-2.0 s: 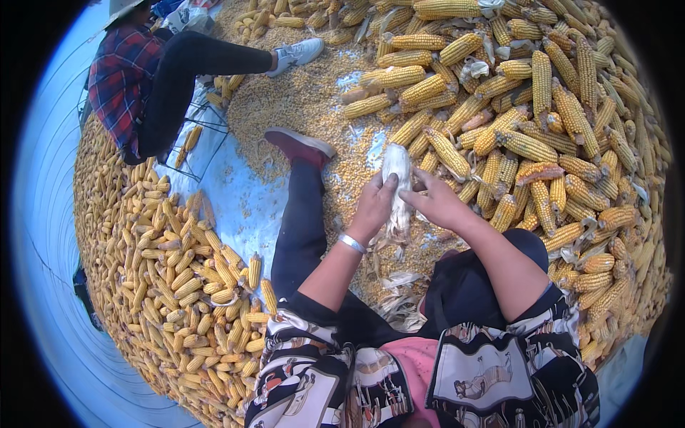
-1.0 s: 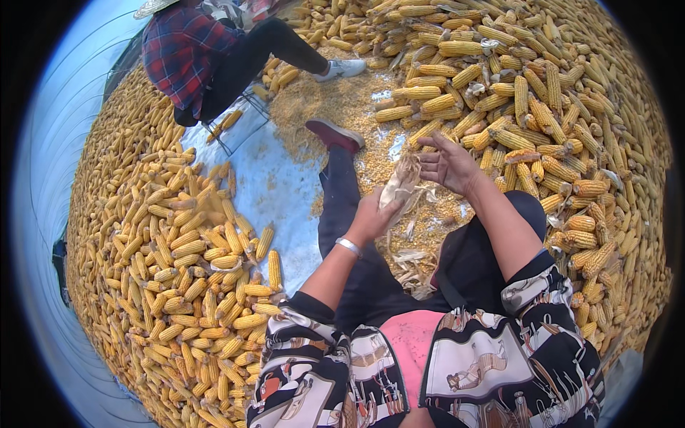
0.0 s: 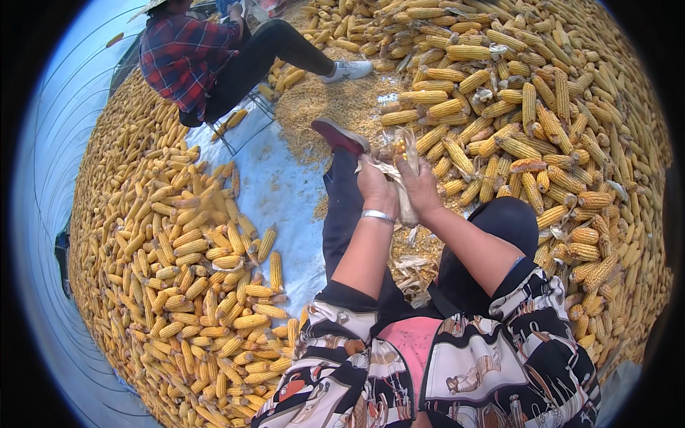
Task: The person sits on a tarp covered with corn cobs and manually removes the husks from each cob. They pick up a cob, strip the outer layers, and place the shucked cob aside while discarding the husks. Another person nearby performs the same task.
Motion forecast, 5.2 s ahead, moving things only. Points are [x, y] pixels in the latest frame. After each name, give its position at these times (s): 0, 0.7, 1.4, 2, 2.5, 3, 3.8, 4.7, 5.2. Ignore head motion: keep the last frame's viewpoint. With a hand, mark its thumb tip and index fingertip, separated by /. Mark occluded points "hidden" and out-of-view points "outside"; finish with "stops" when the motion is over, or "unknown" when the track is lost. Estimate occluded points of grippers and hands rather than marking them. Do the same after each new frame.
corn cob with orange-yellow kernels: [405, 180] [418, 165] [407, 207] [434, 166] [436, 158] [425, 211] [456, 165] [434, 165] [418, 252]
pale dry corn husk: hidden [404, 225] [410, 281] [409, 229] [430, 241] [440, 246] [419, 234] [391, 225] [391, 225]
short yellow corn cobs: hidden hidden hidden hidden hidden [417, 183] [417, 183] [385, 147] [395, 251]
left hand: [360, 153]/[375, 149] [378, 188]/[386, 189] [390, 170]/[402, 171] [364, 191]/[371, 193] [433, 196]/[431, 196] [449, 253]/[438, 256] [425, 237]/[421, 221] [377, 148]/[388, 146] [389, 234]/[407, 231]
right hand: [399, 159]/[401, 163] [428, 136]/[408, 148] [399, 172]/[388, 178] [429, 137]/[427, 143] [440, 124]/[435, 129] [421, 221]/[421, 213] [452, 179]/[457, 169] [427, 171]/[428, 161] [403, 251]/[404, 249]

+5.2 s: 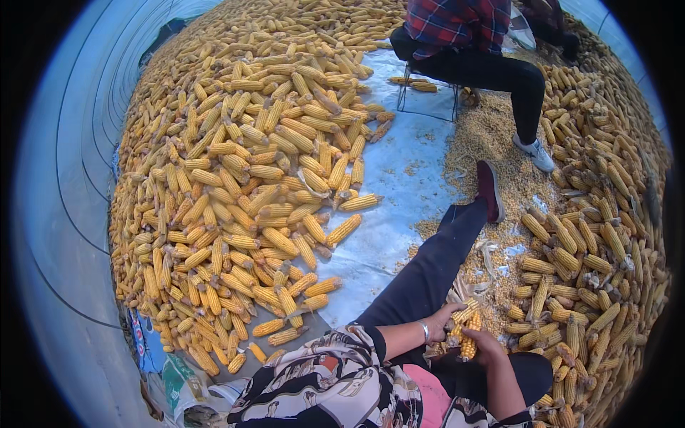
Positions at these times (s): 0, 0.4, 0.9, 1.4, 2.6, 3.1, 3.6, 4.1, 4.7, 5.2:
plump yellow corn cob: [540, 297] [540, 297] [540, 297] [530, 293] [517, 304] [454, 278] [456, 299] [441, 300] [444, 285] [445, 310]
pale husk leaves with stalk: hidden hidden hidden hidden hidden hidden [502, 294] [464, 316] [469, 311] [491, 252]
pair of yellow corn cobs: [538, 266] [538, 266] [538, 266] [538, 269] [469, 245] hidden hidden hidden hidden hidden
left hand: [468, 304]/[478, 313] [277, 128]/[307, 120] [481, 263]/[479, 263] [523, 276]/[524, 262] [461, 243]/[472, 245] [439, 251]/[444, 219] [444, 309]/[449, 305] [425, 305]/[439, 290] [429, 279]/[437, 269] [463, 298]/[471, 287]
right hand: [465, 325]/[463, 323] [390, 160]/[410, 121] [517, 311]/[522, 311] [523, 303]/[532, 300] [512, 317]/[510, 310] [457, 310]/[468, 273] [493, 304]/[508, 281] [454, 325]/[464, 323] [473, 298]/[467, 313] [543, 288]/[512, 267]

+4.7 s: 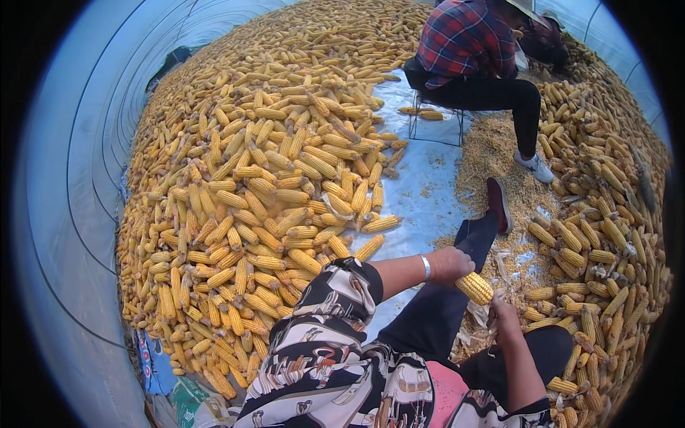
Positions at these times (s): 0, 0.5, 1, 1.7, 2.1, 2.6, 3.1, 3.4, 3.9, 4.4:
plump yellow corn cob: [471, 285] [479, 302] [498, 317] [529, 324] [472, 285] hidden hidden hidden hidden hidden
pale husk leaves with stalk: [495, 305] [509, 247] [505, 244] [514, 274] hidden hidden hidden hidden hidden hidden
handful of yellow corn cobs: [569, 238] [569, 238] [569, 238] [569, 238] [569, 238] [569, 238] [567, 242] [560, 252] [532, 275] [529, 288]
handful of yellow corn cobs: [572, 257] [572, 257] [572, 257] [572, 257] [572, 257] [572, 257] [572, 257] [570, 263] [557, 283] [566, 295]
left hand: [457, 282]/[463, 271] [491, 289]/[495, 281] [506, 249]/[509, 262] [515, 276]/[507, 262] [477, 278]/[475, 285] [445, 201]/[439, 201] [571, 230]/[560, 220] [566, 250]/[559, 231] [536, 274]/[532, 271] [532, 283]/[534, 286]
right hand: [497, 293]/[493, 308] [557, 267]/[528, 257] [489, 322]/[485, 307] [530, 318]/[520, 319] [513, 294]/[498, 299] [537, 276]/[528, 281] [572, 262]/[556, 275] [571, 265]/[560, 268] [559, 285]/[548, 285] [569, 307]/[550, 302]

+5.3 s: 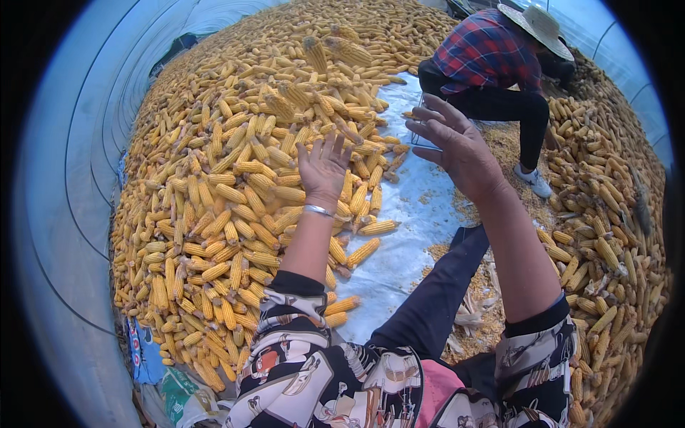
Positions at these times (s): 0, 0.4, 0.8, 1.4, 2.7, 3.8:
bundle of yellow corn cobs: [551, 264] [551, 264] [551, 264] [546, 266] [492, 344] hidden
left hand: [302, 148]/[327, 139] [447, 246]/[449, 249] [514, 284]/[513, 274] [548, 258]/[539, 242] [500, 332]/[502, 338] [478, 282]/[480, 282]
right hand: [447, 133]/[432, 118] [508, 291]/[509, 287] [507, 325]/[511, 311] [538, 280]/[530, 294] [514, 340]/[495, 342] [501, 327]/[505, 319]

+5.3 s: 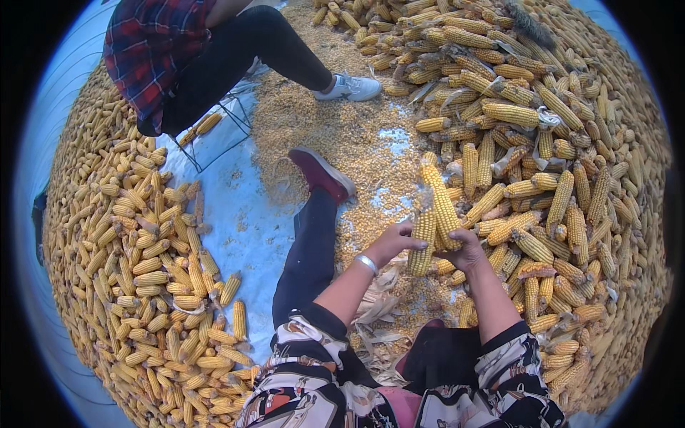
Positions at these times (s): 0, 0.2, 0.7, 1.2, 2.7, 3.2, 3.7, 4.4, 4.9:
yellow corn cob with husk scrap: [422, 238] [367, 200] [394, 319] [320, 330] hidden hidden hidden hidden hidden
long and short yellow corn cobs: [442, 205] [507, 203] [428, 311] [402, 346] hidden hidden hidden hidden hidden
left hand: [420, 236]/[422, 228] [349, 201]/[379, 191] [385, 334]/[381, 311] [301, 339]/[337, 324] [351, 355]/[350, 336] [373, 379]/[373, 375] [366, 399]/[368, 394] [357, 379]/[356, 375] [367, 347]/[366, 342]
right hand: [449, 232]/[438, 221] [513, 246]/[484, 214] [427, 346]/[420, 313] [405, 379]/[392, 342] [496, 382]/[498, 364] [480, 385]/[487, 381] [494, 369]/[499, 366] [506, 314]/[511, 302] [484, 333]/[494, 325]

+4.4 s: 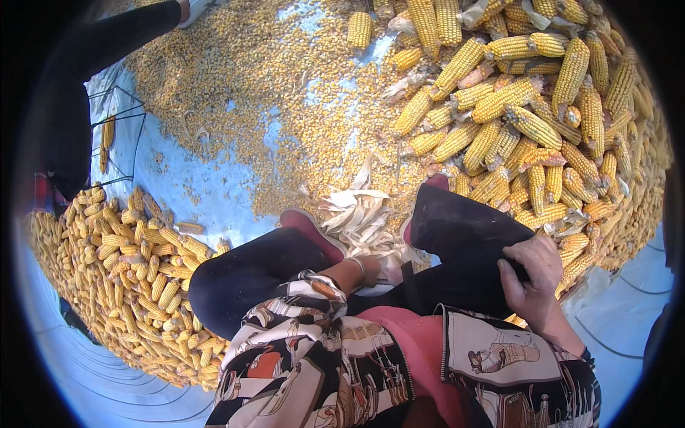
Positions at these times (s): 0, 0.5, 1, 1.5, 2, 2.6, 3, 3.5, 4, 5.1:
pair of yellow corn cobs: hidden hidden hidden [440, 13] [440, 13] [440, 13] [445, 9] [408, 110] [383, 126] hidden
pale yellow corn cobs: hidden [552, 147] [552, 147] [552, 147] [524, 125] [515, 118] [491, 95] [483, 121] [466, 155] hidden
left hand: [372, 286]/[370, 280] [369, 251]/[367, 244] [365, 168]/[355, 156] [354, 166]/[349, 157] [416, 36]/[427, 19] [383, 55]/[385, 33] [439, 17]/[414, 15] [388, 120]/[396, 100] [375, 136]/[382, 125] [235, 194]/[246, 187]
right hand: [504, 262]/[510, 254] [477, 290]/[489, 283] [454, 305]/[462, 288] [490, 215]/[491, 191] [524, 141]/[529, 117] [508, 109]/[514, 105] [485, 87]/[489, 93] [480, 121]/[475, 113] [480, 147]/[460, 136] [376, 146]/[384, 122]

